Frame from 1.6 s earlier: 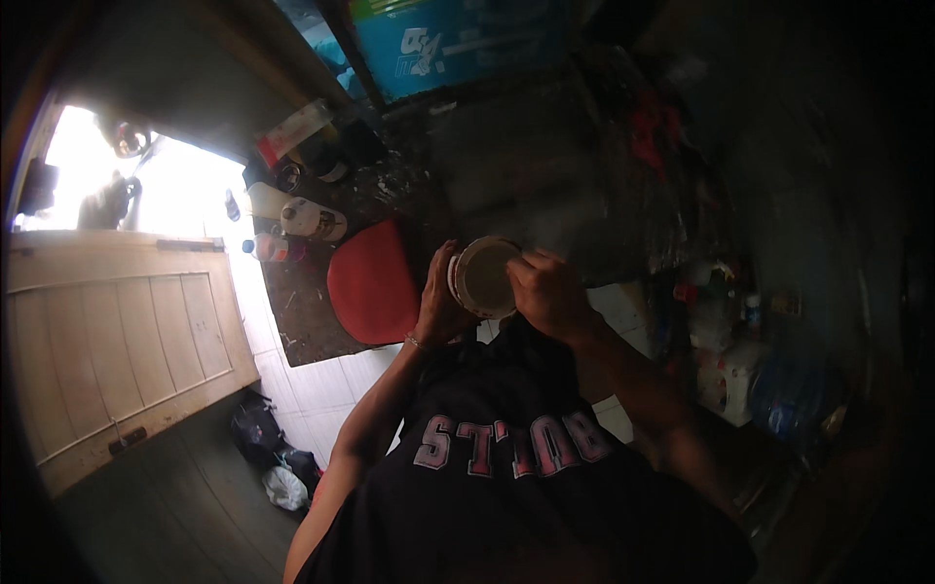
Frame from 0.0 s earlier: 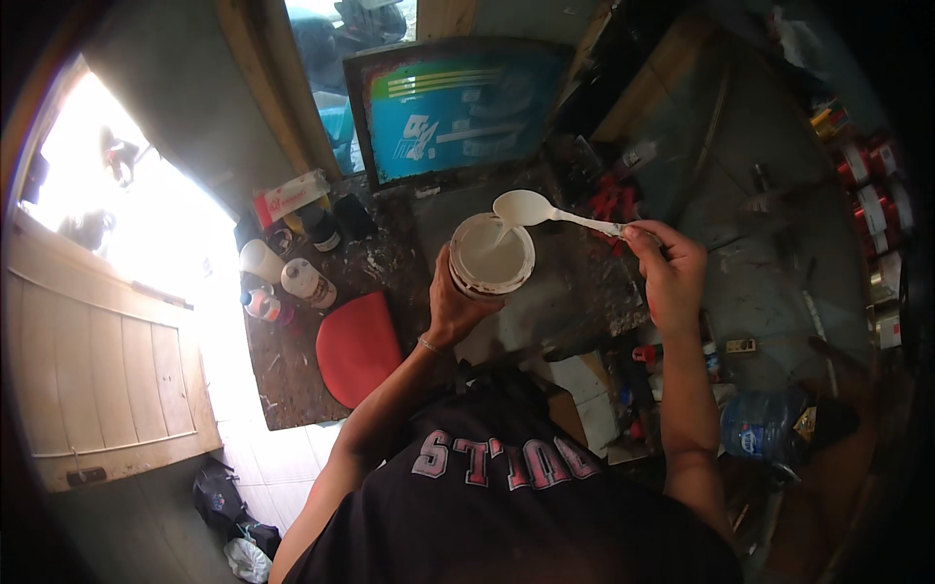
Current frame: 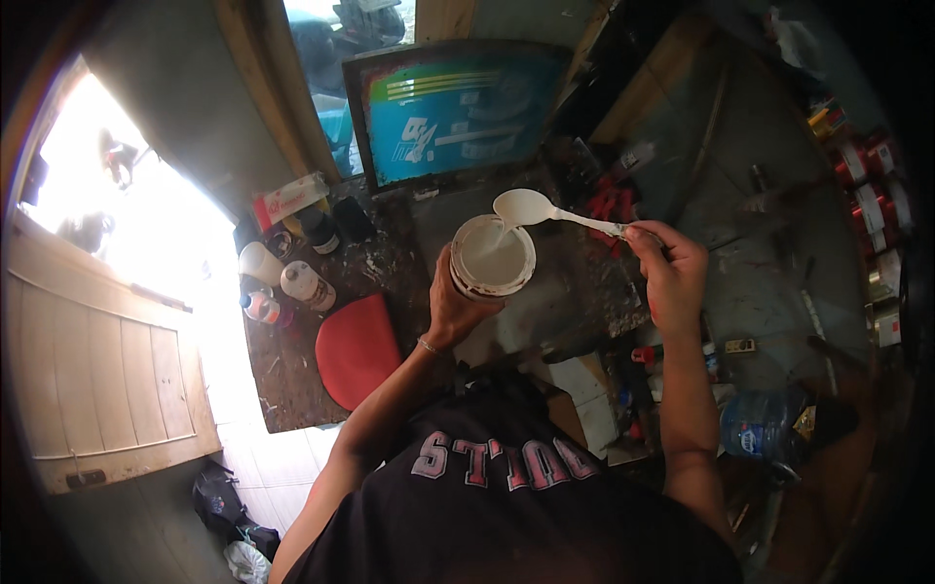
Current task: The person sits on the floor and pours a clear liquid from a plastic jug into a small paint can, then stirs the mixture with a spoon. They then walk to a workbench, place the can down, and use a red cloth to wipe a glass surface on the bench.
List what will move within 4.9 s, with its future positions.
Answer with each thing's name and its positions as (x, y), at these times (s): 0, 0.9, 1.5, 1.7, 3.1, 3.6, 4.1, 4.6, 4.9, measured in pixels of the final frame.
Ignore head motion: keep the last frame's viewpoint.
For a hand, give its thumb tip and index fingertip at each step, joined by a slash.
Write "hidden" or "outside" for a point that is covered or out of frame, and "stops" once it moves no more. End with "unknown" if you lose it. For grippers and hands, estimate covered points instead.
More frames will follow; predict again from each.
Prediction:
small open paint can: (492, 258) (434, 311) (286, 357) (294, 364) (284, 366) stops
white plastic spoon: (555, 215) (452, 290) (274, 352) (283, 356) hidden hidden hidden hidden hidden
wooden screen printing frame with blue mesh: (460, 115) (460, 115) (460, 115) (460, 115) (460, 115) (469, 165) (466, 245) (457, 239) (454, 215)
left hand: (504, 299)/(452, 241) (450, 340)/(397, 298) (310, 355)/(275, 374) (317, 359)/(284, 376) (520, 417)/(514, 411) (523, 394)/(517, 388) (501, 406)/(496, 400) (468, 344)/(448, 326) (461, 290)/(441, 264)
right hand: (628, 231)/(621, 230) (458, 283)/(444, 267) (482, 318)/(474, 303) (485, 314)/(477, 301) unknown

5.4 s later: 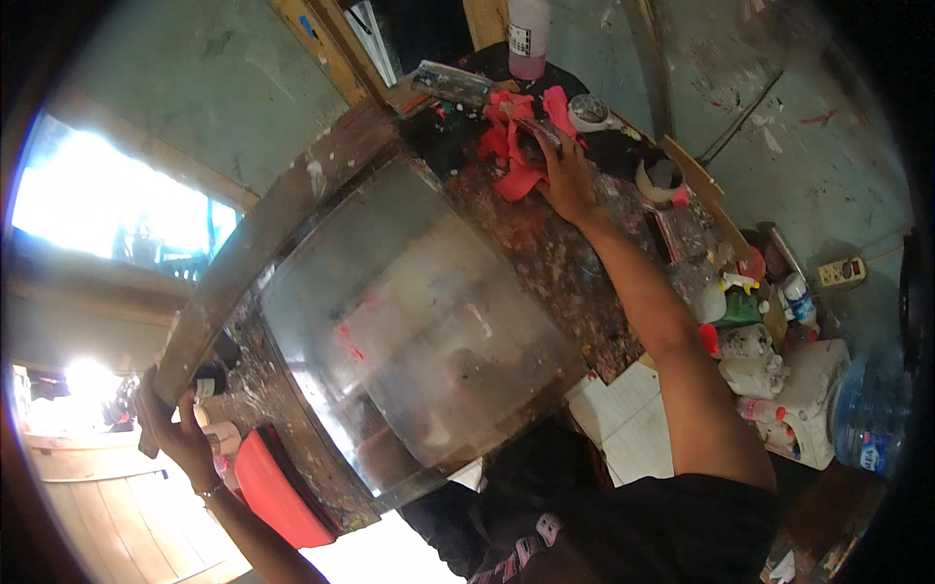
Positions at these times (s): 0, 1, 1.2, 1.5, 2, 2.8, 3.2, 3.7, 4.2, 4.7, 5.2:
wooden screen printing frame with blue mesh: (263, 241) (261, 248) (265, 253) (266, 240) (280, 254) (323, 290) (324, 298) (336, 309) (356, 309) stops
red cloth: (523, 139) (510, 110) stops
left hand: (181, 388)/(151, 371) (173, 403)/(142, 386) (186, 390)/(151, 374) (197, 379)/(165, 363) (210, 394)/(179, 378) (312, 429)/(269, 417) (323, 431)/(282, 418) (355, 432)/(321, 430) (386, 429)/(362, 426) stops
right hand: (535, 174)/(535, 129) (535, 174)/(544, 148) (543, 207)/(551, 196) (549, 187)/(553, 184) (597, 261)/(606, 228) (625, 251)/(632, 255) (590, 281)/(591, 236) (541, 290)/(524, 243) (539, 286)/(524, 240) (545, 282)/(531, 234) (560, 275)/(536, 234)

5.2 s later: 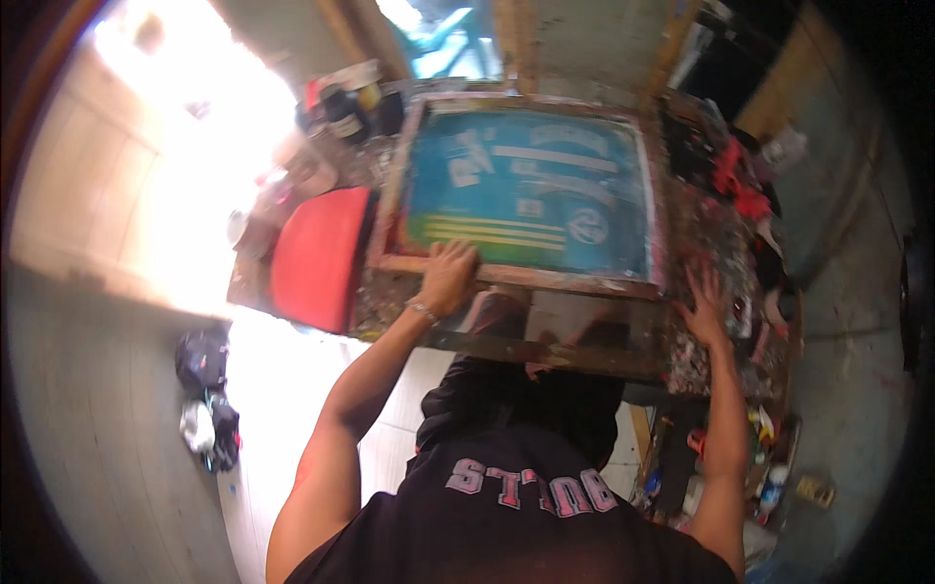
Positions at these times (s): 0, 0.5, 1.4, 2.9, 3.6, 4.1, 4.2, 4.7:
left hand: (483, 285)/(471, 266) (480, 289)/(468, 268) (672, 257)/(677, 224) (712, 260)/(710, 226) stops
right hand: (674, 305)/(686, 265) (667, 303)/(682, 265) (729, 233)/(737, 231) (717, 234)/(718, 235) (717, 231)/(720, 234) (717, 231)/(721, 232) (715, 228)/(719, 229) (715, 233)/(725, 235)

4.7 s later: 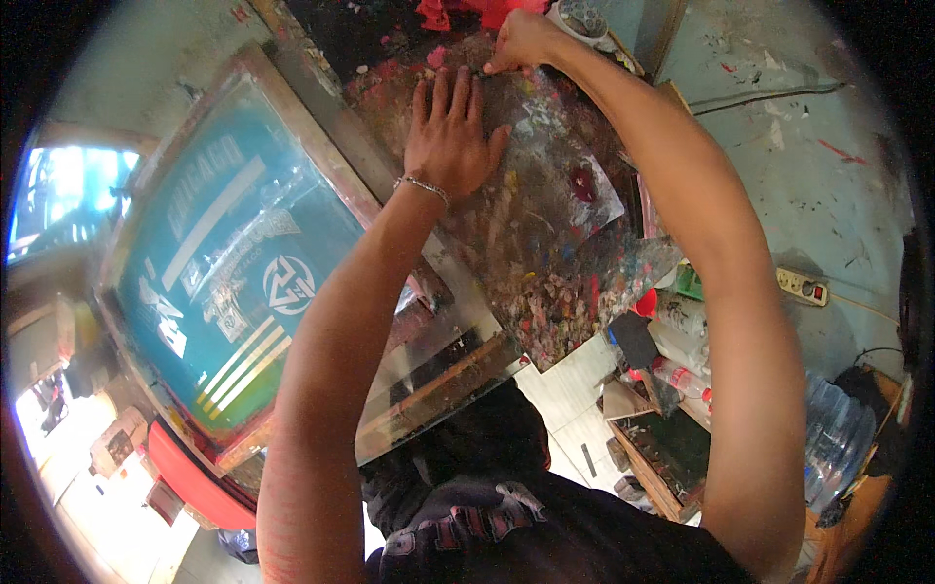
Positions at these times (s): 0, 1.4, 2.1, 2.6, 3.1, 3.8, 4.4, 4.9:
wooden screen printing frame with blue mesh: (241, 263) (241, 263) (234, 268) (228, 275) (232, 264) (245, 282) stops
left hand: (500, 125)/(468, 74) (558, 214)/(541, 161) (328, 381)/(284, 369) (318, 388)/(281, 384) (319, 382)/(284, 377) (567, 239)/(539, 178) (582, 260)/(561, 198) (582, 260)/(562, 201)
right hand: (483, 70)/(502, 60) (569, 168)/(570, 160) (500, 228)/(499, 222) (494, 231)/(487, 215) (483, 237)/(480, 215) (561, 155)/(561, 155) (557, 175)/(559, 172) (552, 174)/(556, 171)

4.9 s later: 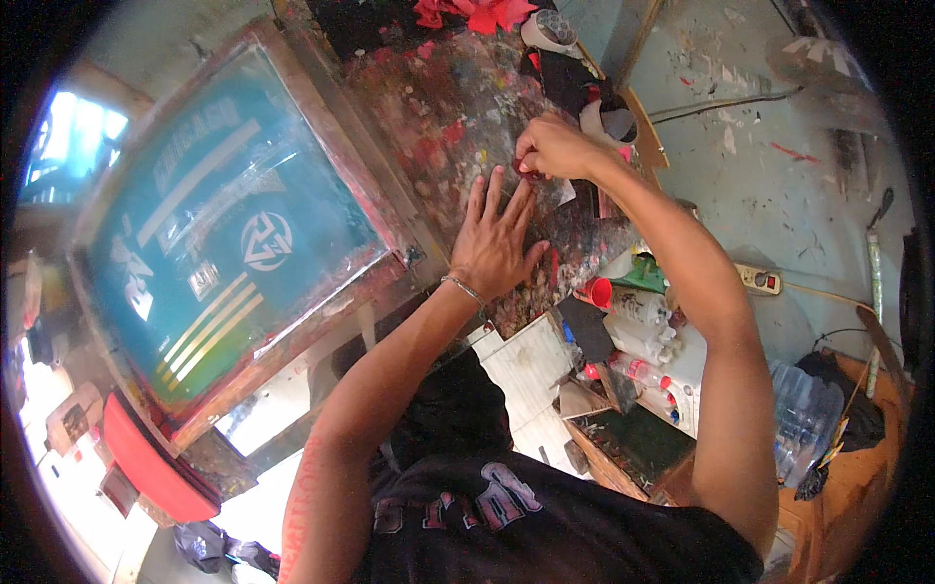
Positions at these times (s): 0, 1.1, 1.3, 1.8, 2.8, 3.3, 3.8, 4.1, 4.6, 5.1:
left hand: (546, 241)/(530, 188) (550, 246)/(534, 190) (549, 246)/(533, 190) (551, 243)/(534, 187) (548, 243)/(543, 197) stops
right hand: (523, 164)/(526, 162) (526, 174)/(525, 169) (526, 172)/(528, 169) (523, 166)/(525, 162) (529, 178)/(530, 173) stops

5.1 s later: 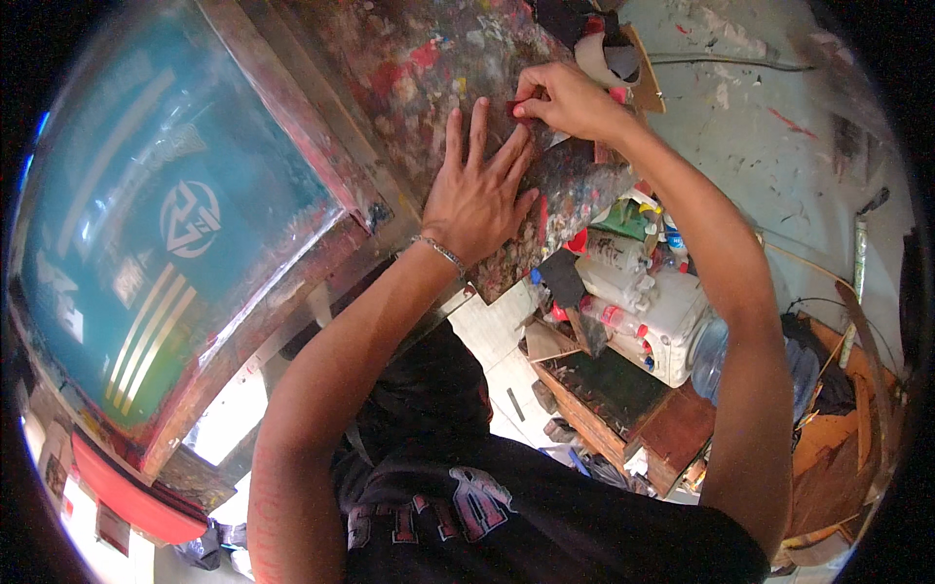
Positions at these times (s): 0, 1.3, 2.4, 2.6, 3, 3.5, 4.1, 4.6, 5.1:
small open paint can: (111, 530) (111, 530) (111, 530) (111, 530) (111, 530) (111, 530) (101, 507) (117, 549) (137, 529)
wooden screen printing frame with blue mesh: (158, 226) (103, 224) (125, 225) (127, 222) (126, 229) stops
small wooden squeegee: (605, 153) (605, 153) (596, 111) (600, 109) (685, 120) (288, 190) (276, 252) (248, 285) hidden
left hand: (536, 192)/(528, 138) (163, 407)/(131, 392) (203, 398)/(175, 393) (205, 392)/(178, 386) (208, 390)/(179, 383) (163, 423)/(150, 417) (104, 486)/(111, 508) (116, 546)/(119, 554) (183, 518)/(124, 522)
right hand: (512, 112)/(519, 102) (443, 275)/(438, 259) (594, 122)/(617, 109) (601, 115)/(614, 106) (671, 124)/(704, 125) (342, 162)/(335, 103) (360, 220)/(317, 183) (435, 256)/(425, 219) (202, 581)/(132, 572)

